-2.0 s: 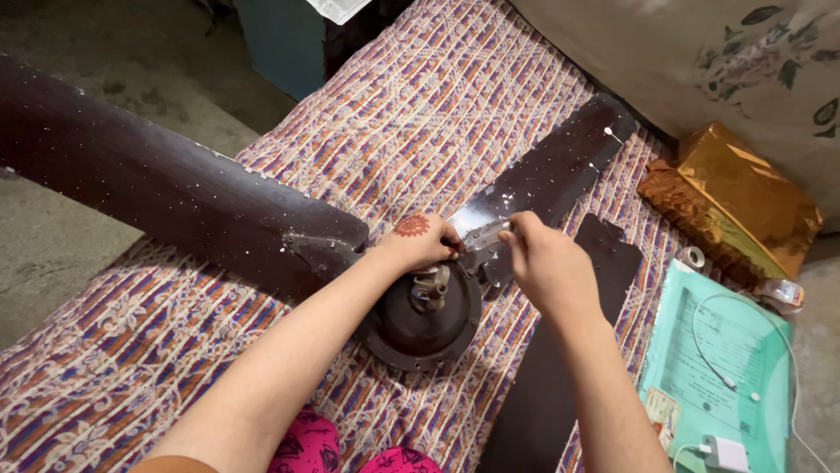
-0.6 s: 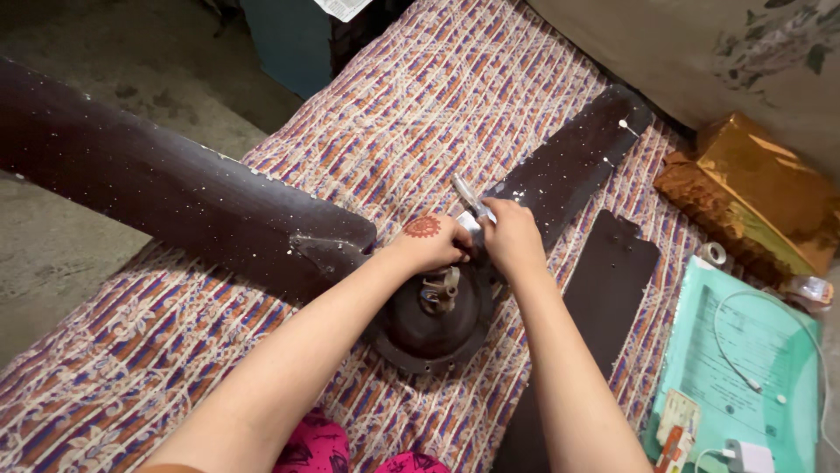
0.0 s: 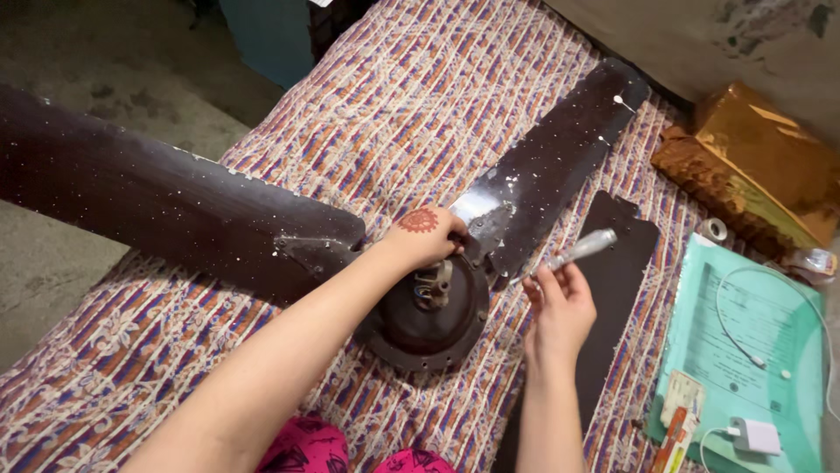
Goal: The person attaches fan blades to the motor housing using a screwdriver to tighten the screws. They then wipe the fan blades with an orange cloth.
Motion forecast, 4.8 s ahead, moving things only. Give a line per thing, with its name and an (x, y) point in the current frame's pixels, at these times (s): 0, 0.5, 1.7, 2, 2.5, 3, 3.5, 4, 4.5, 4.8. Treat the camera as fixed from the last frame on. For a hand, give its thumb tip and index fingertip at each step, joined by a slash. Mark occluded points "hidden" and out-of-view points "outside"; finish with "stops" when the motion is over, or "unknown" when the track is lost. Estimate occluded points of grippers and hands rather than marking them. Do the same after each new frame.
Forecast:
clear-handled screwdriver: (572, 254) (561, 307) (546, 304) (533, 273) (514, 240) (523, 241) (527, 233) (513, 232) (495, 224) (481, 236)
right hand: (545, 266)/(553, 253) (537, 310)/(548, 303) (528, 308)/(533, 304) (512, 272)/(535, 262) (497, 244)/(509, 234) (511, 244)/(523, 234) (522, 233)/(529, 226) (505, 234)/(514, 229) (489, 234)/(510, 201) (497, 232)/(492, 187)

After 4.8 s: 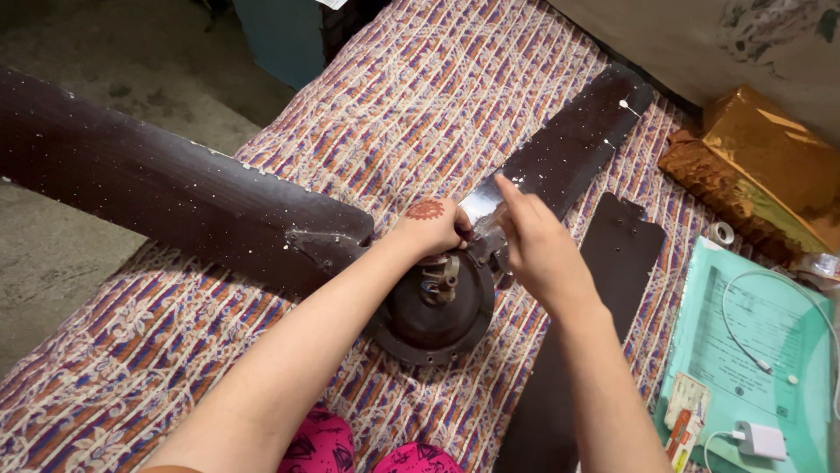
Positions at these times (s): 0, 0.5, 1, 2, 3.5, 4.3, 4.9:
clear-handled screwdriver: (488, 223) (479, 233) (568, 298) hidden hidden (502, 323) (502, 323)
left hand: (462, 245)/(465, 235) (461, 240)/(465, 235) (459, 243)/(470, 237) (482, 242)/(484, 241) (463, 208)/(447, 204) stops
right hand: (504, 220)/(499, 175) (486, 220)/(516, 225) (595, 297)/(598, 301) (490, 269)/(491, 256) (477, 241)/(477, 237) (471, 233)/(469, 226) (463, 231)/(468, 234)

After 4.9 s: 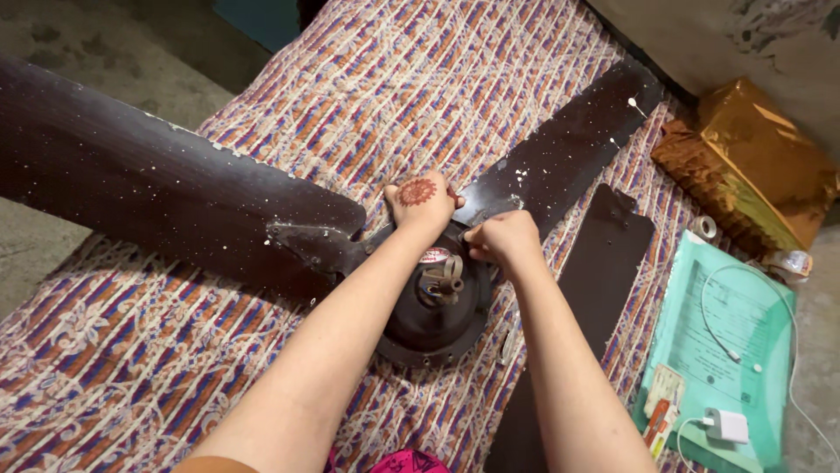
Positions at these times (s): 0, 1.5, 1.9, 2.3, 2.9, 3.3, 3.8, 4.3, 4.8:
clear-handled screwdriver: (508, 342) (508, 342) (508, 342) (508, 342) (508, 342) (508, 342) (530, 337) (498, 242) (496, 242)
right hand: (468, 234)/(472, 237) (482, 251)/(475, 242) (472, 219)/(487, 233) (462, 238)/(478, 248) (465, 239)/(474, 237) (522, 265)/(529, 303) (533, 317)/(526, 315) (509, 254)/(499, 239) (522, 251)/(500, 238)

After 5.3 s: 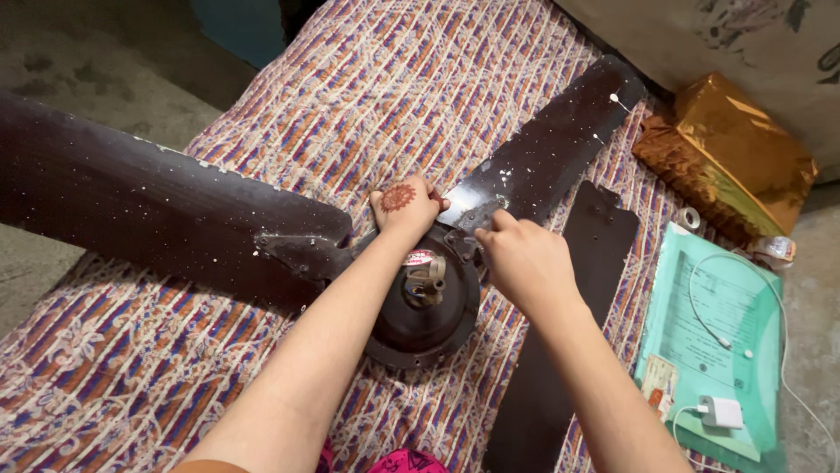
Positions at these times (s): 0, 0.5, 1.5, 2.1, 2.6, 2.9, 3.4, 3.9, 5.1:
clear-handled screwdriver: (471, 239) (474, 235) hidden (482, 247) (480, 248) (479, 248) (467, 240) (456, 238) (451, 239)
right hand: (492, 244)/(480, 239) (490, 236)/(497, 233) (480, 245)/(489, 228) (495, 249)/(500, 249) (480, 236)/(486, 238) (472, 247)/(493, 262) (489, 241)/(490, 230) (489, 252)/(473, 228) (482, 248)/(486, 239)

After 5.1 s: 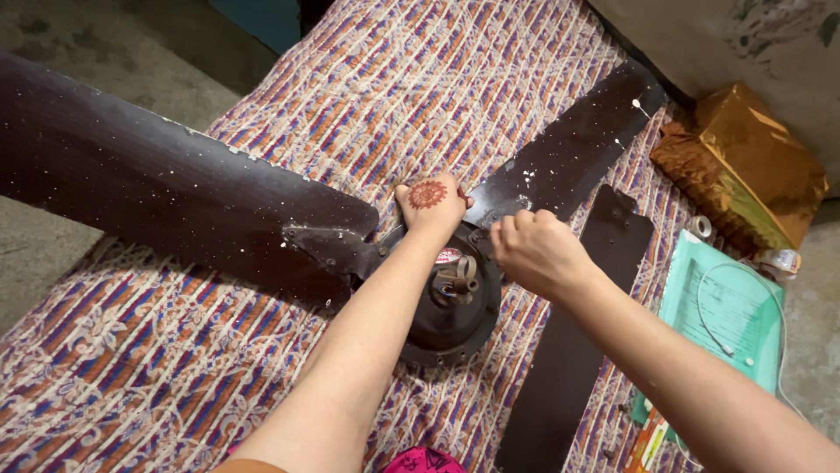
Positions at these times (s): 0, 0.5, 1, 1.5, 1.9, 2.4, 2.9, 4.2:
brown ceiling fan motor with two blades: (448, 293) (446, 294) (459, 328) (445, 308) (433, 310) (437, 252) (414, 273) (398, 262)
separate brown fan blade: (564, 342) (564, 342) (564, 342) (564, 342) (564, 342) (564, 342) (589, 359) (571, 390)
left hand: (472, 203)/(455, 200) (471, 202)/(457, 200) (394, 270)/(383, 246) (366, 284)/(384, 287) (367, 296)/(372, 291) (366, 265)/(369, 253) (345, 289)/(327, 268) (545, 463)/(528, 429)
right hand: (511, 244)/(516, 234) (506, 238)/(511, 240) (534, 357)/(541, 361) (494, 381)/(502, 354) (475, 349)/(499, 317) (471, 294)/(493, 266) (528, 383)/(609, 402) outside/(599, 455)

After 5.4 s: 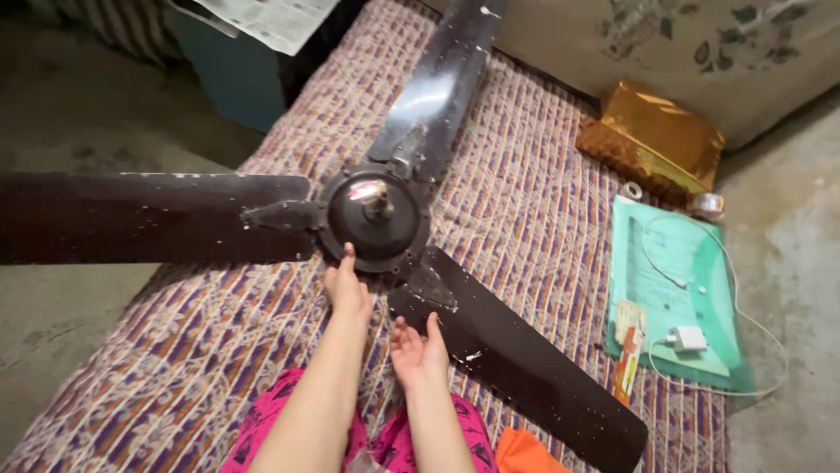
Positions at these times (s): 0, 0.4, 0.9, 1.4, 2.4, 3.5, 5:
brown ceiling fan motor with two blades: (371, 217) (384, 215) (384, 223) (391, 220) stops
separate brown fan blade: (514, 357) (522, 366) (536, 359) (627, 267) (537, 364) (531, 372) (530, 377)
left hand: (350, 248)/(349, 254) (352, 246)/(354, 256) (366, 265)/(362, 265) (363, 253)/(365, 261) (422, 295)/(421, 284) (417, 280)/(422, 278) (417, 281)/(424, 281)
right hand: (432, 316)/(413, 326) (441, 318)/(428, 318) (457, 315)/(450, 323) (484, 266)/(483, 285) (427, 323)/(414, 327) (426, 270)/(445, 253) (624, 362)/(625, 355)

